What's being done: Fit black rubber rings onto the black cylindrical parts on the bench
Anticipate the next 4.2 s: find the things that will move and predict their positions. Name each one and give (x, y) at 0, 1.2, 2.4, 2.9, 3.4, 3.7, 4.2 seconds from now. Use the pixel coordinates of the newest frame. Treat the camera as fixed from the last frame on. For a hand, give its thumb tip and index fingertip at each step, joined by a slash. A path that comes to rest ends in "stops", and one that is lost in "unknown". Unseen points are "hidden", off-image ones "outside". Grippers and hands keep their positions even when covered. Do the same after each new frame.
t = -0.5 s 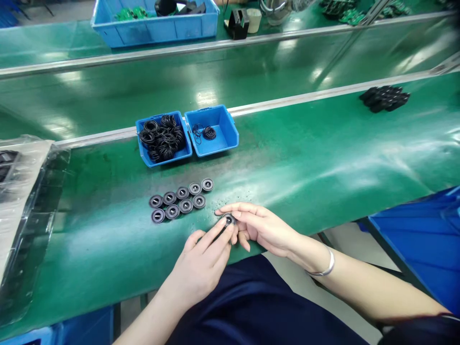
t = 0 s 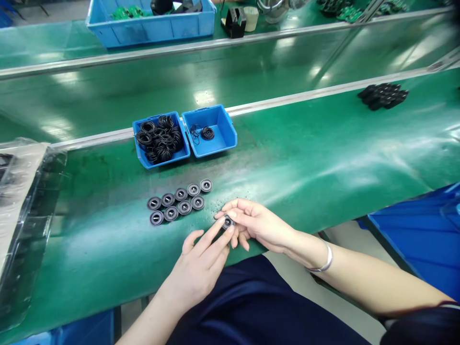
black cylindrical part: (228, 222) (229, 220) (227, 221) (224, 211) (212, 199) stops
thin black rubber ring: hidden hidden hidden hidden hidden (184, 237) (206, 145)
left hand: (220, 255)/(232, 248) (227, 252)/(238, 241) (223, 252)/(235, 243) (221, 245)/(229, 235) (210, 235)/(219, 229) (180, 228)/(191, 227) (200, 146)/(205, 150)
right hand: (229, 210)/(225, 213) (229, 209)/(225, 209) (229, 212)/(225, 210) (236, 202)/(229, 201) (237, 204)/(229, 200) (228, 188)/(214, 177) (222, 183)/(209, 178)

